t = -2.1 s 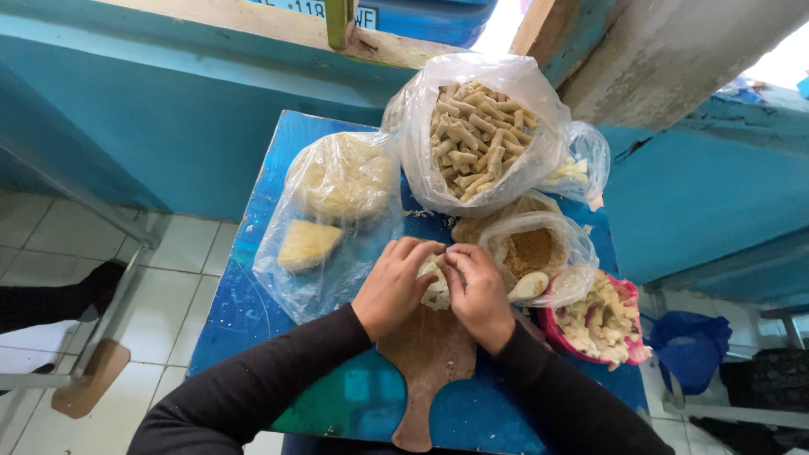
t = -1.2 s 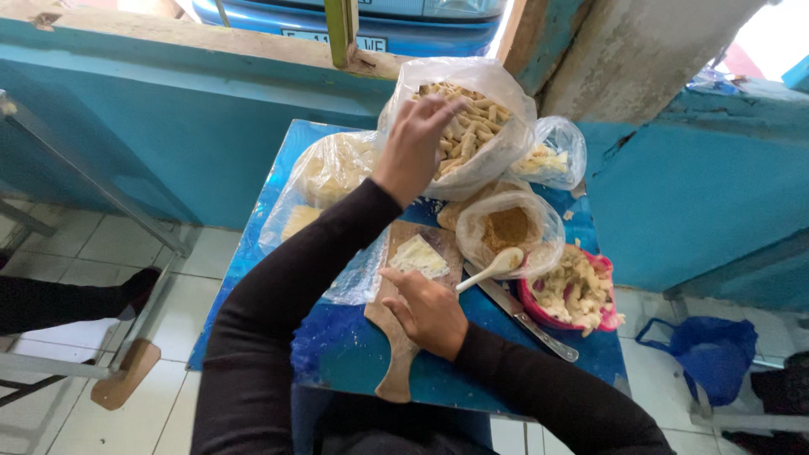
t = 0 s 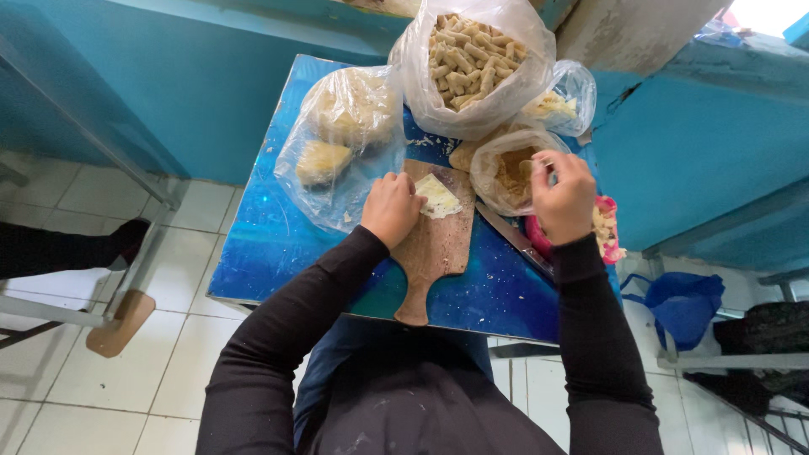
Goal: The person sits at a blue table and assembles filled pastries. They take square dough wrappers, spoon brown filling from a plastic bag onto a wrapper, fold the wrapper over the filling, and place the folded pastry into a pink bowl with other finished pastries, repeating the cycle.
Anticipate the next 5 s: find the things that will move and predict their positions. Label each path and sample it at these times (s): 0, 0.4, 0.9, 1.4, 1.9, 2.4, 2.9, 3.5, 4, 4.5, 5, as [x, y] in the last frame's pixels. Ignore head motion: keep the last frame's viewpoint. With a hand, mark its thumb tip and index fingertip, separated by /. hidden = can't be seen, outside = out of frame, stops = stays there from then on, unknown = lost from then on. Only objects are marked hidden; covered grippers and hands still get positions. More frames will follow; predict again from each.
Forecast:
cream plastic spoon: [531, 167] [533, 173] [539, 168] [464, 191] [458, 191] [531, 170] [529, 181] stops
left hand: [426, 197]/[413, 192] [424, 201]/[415, 195] [424, 199]/[419, 183] [420, 194]/[419, 179] [425, 197]/[423, 178] [435, 196]/[432, 175] [432, 199]/[438, 182] [432, 205]/[440, 199] [420, 213]/[432, 201] [435, 196]/[428, 194] [427, 202]/[432, 194]
right hand: [537, 163]/[536, 157] [547, 160]/[546, 162] [566, 156]/[559, 160] [478, 181]/[474, 181] [471, 192]/[469, 184] [515, 182]/[544, 145] [454, 203]/[459, 203] [455, 194]/[455, 186] [444, 200]/[448, 200] [445, 197]/[447, 196] [442, 197]/[441, 194]

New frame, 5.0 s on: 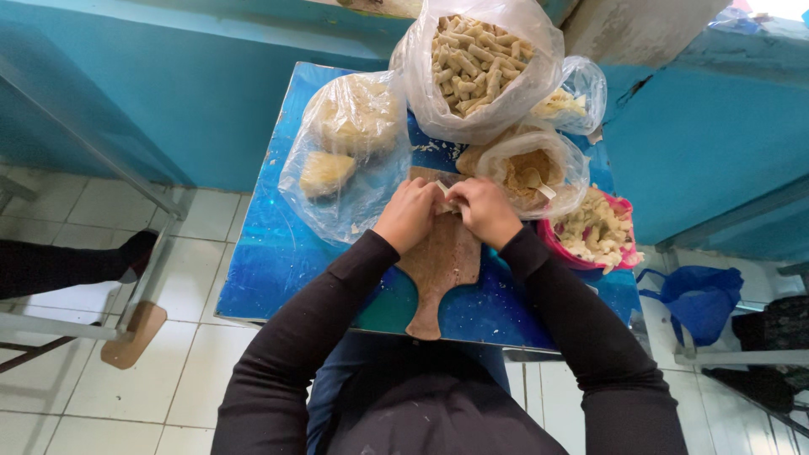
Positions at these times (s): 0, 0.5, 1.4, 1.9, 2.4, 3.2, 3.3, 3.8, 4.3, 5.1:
cream plastic spoon: [540, 185] [540, 185] [540, 185] [540, 185] [540, 185] [544, 188] [541, 180] [538, 174] [535, 188] [499, 212]
thin pale dough wrapper: [445, 193] [446, 194] [442, 192] [438, 191] [450, 142] hidden hidden hidden hidden hidden
thin pale dough wrapper: hidden hidden hidden hidden [448, 198] [469, 197] [458, 206] [459, 211] [453, 237] [453, 238]
left hand: [434, 206]/[440, 199] [442, 193]/[438, 189] [435, 191]/[438, 183] [427, 185]/[429, 179] [431, 195]/[421, 190] [463, 194]/[462, 178] [453, 198]/[452, 184] [446, 210]/[450, 192] [433, 227]/[436, 202] [432, 227]/[435, 205]
right hand: [450, 201]/[449, 198] [446, 195]/[449, 193] [446, 191]/[445, 189] [452, 193]/[440, 187] [462, 152]/[459, 141] [539, 206]/[545, 178] [540, 187]/[543, 175] [552, 167]/[551, 164] [566, 188]/[558, 186] [527, 243]/[509, 226]

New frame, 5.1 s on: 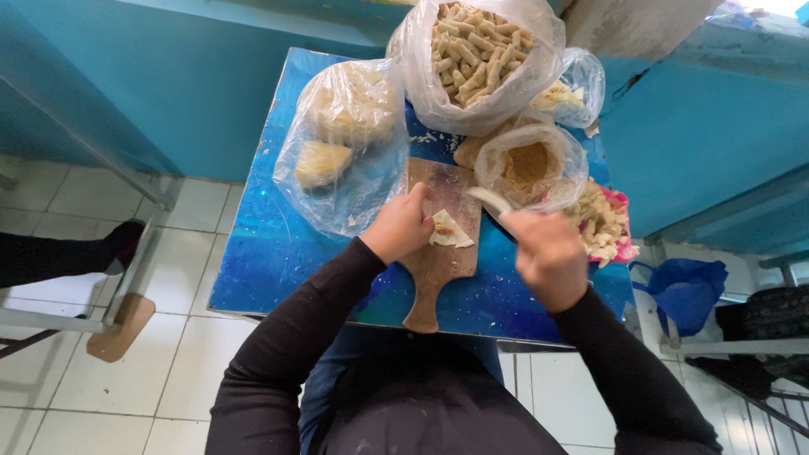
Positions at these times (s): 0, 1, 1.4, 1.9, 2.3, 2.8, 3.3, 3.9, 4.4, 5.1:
cream plastic spoon: [496, 203] [541, 171] stops
left hand: [427, 218]/[430, 197] [422, 223]/[422, 206] [425, 223]/[424, 206] [423, 220]/[423, 201] [426, 220]/[428, 200] [431, 220]/[432, 200] [435, 226]/[444, 204] [430, 239]/[438, 234] [436, 216]/[436, 214] [433, 217]/[438, 216]
right hand: [523, 235]/[506, 218] [617, 264]/[586, 256] [613, 262]/[590, 260] [510, 250]/[473, 227] [470, 229]/[453, 215] [478, 241]/[479, 234] [467, 224]/[465, 220] [454, 240]/[452, 233] [459, 224]/[459, 222] [455, 219]/[455, 215]

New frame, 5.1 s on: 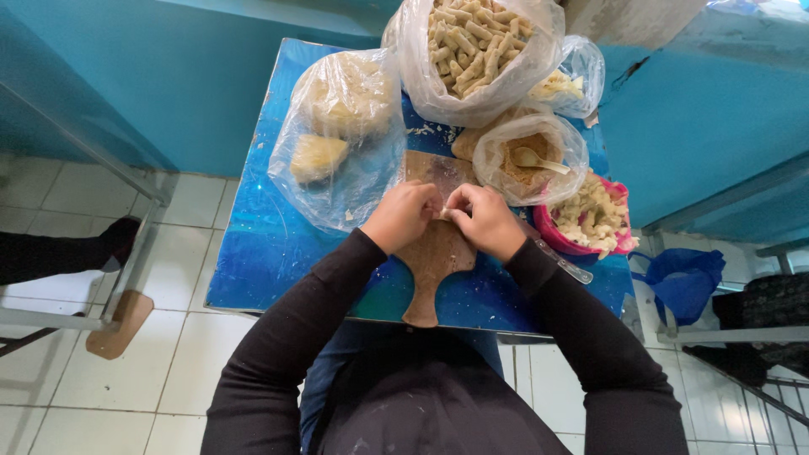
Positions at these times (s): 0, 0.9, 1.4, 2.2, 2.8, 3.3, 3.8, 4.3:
thin pale dough wrapper: [442, 212] [439, 210] [436, 201] [439, 187] [450, 203] [447, 214] [432, 142] hidden
left hand: [429, 211]/[434, 209] [427, 212]/[430, 206] [409, 197]/[417, 189] [420, 215]/[417, 184] [444, 206]/[441, 208] [440, 216]/[439, 221] [421, 154]/[418, 141] [439, 64]/[448, 35]
right hand: [451, 212]/[452, 208] [447, 211]/[447, 209] [455, 215]/[439, 200] [451, 194]/[445, 188] [457, 211]/[452, 197] [459, 221]/[453, 203] [427, 250]/[437, 222] [428, 244]/[429, 218]

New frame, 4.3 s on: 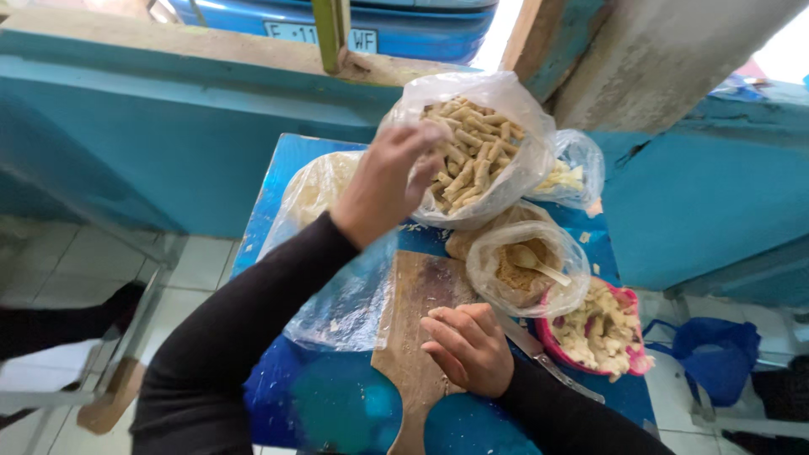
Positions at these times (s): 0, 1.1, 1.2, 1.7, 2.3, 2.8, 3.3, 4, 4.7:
clear plastic bag of dough wrappers: [329, 240] [327, 234] [332, 234] [330, 225] [328, 217] [327, 233] stops
small stack of yellow dough wrappers: hidden hidden hidden hidden [282, 239] [367, 287] [449, 334] [450, 300] [448, 301]
left hand: [434, 166]/[442, 142] [278, 250]/[281, 251] [281, 232]/[281, 233] [314, 274]/[308, 251] [273, 235]/[259, 214] [427, 353]/[450, 333] outside [420, 292]/[440, 267] [441, 318]/[452, 279]
right hand: [426, 345]/[426, 322] [419, 348]/[411, 327] [419, 346]/[412, 325] [419, 348]/[410, 326] [417, 348]/[409, 327] [459, 315]/[426, 310] [467, 326]/[452, 296] [459, 307]/[461, 264] [454, 320]/[450, 312]

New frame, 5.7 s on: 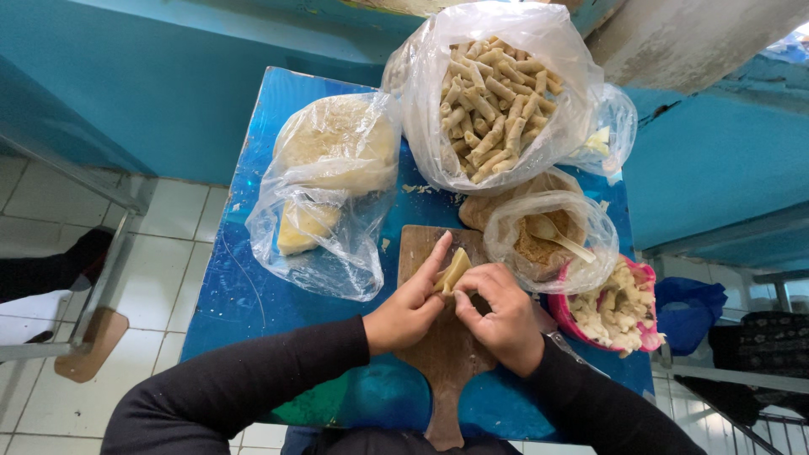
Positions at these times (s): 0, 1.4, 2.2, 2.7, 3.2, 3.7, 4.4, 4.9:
small stack of yellow dough wrappers: [454, 272] [404, 245] [431, 280] [397, 250] [402, 252] [403, 251] [405, 242] [440, 283]
left hand: [446, 297]/[447, 233] [397, 267]/[377, 208] [420, 296]/[410, 229] [390, 267]/[374, 216] [395, 269]/[380, 217] [397, 270]/[383, 217] [401, 262]/[384, 207] [433, 316]/[414, 238]
right hand: [459, 295]/[461, 285] [451, 297]/[444, 280] [464, 281]/[458, 279] [457, 291]/[457, 281] [454, 284]/[454, 273] [459, 272]/[464, 270] [469, 293]/[473, 282] [449, 311]/[446, 297]

